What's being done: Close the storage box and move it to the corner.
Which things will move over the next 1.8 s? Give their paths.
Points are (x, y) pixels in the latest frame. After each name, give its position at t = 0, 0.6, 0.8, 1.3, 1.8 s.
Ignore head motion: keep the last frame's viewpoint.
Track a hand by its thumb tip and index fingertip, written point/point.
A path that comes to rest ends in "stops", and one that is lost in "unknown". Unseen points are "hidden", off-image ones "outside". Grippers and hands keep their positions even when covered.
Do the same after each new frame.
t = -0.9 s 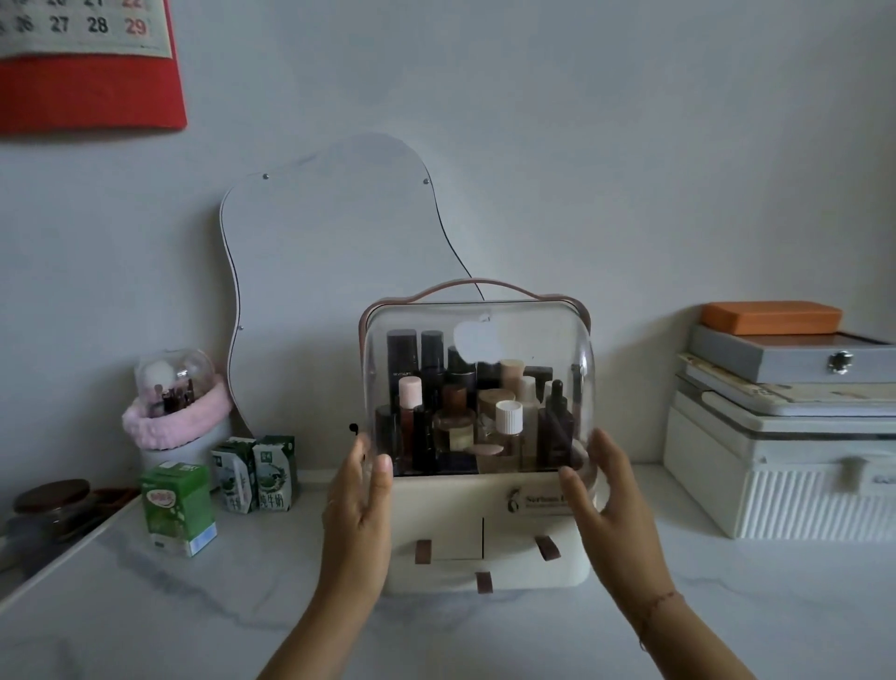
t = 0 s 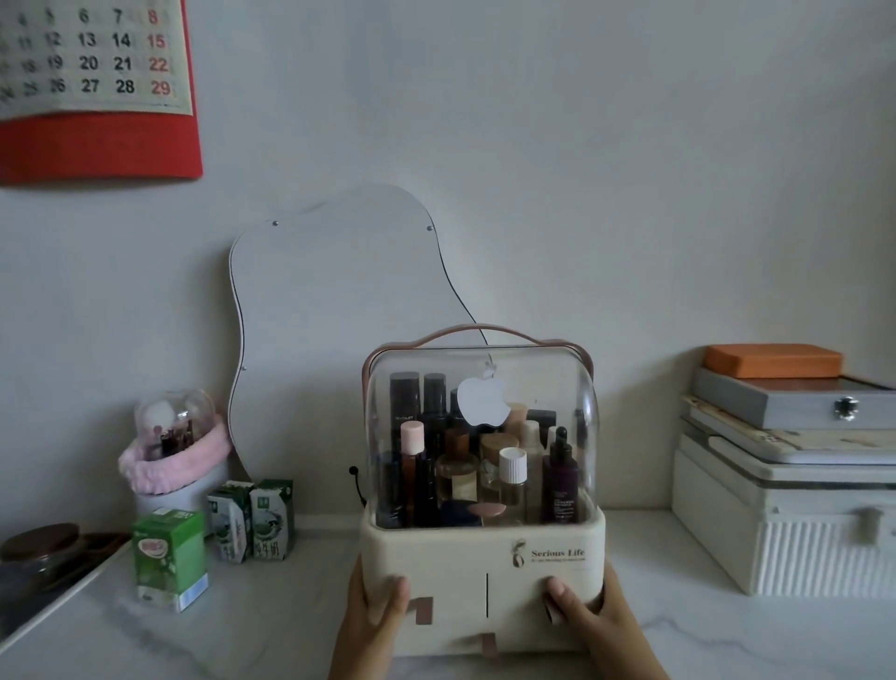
cream cosmetics storage box with clear lid: (483, 494) (489, 497) (537, 496) (623, 473) (616, 458)
left hand: (405, 577)/(377, 546) (400, 564)/(382, 548) (453, 567)/(430, 543) (563, 531)/(531, 512) (554, 513)/(535, 501)
right hand: (547, 592)/(563, 550) (560, 590)/(572, 559) (610, 588)/(625, 567) (689, 549)/(700, 580) (683, 527)/(699, 569)

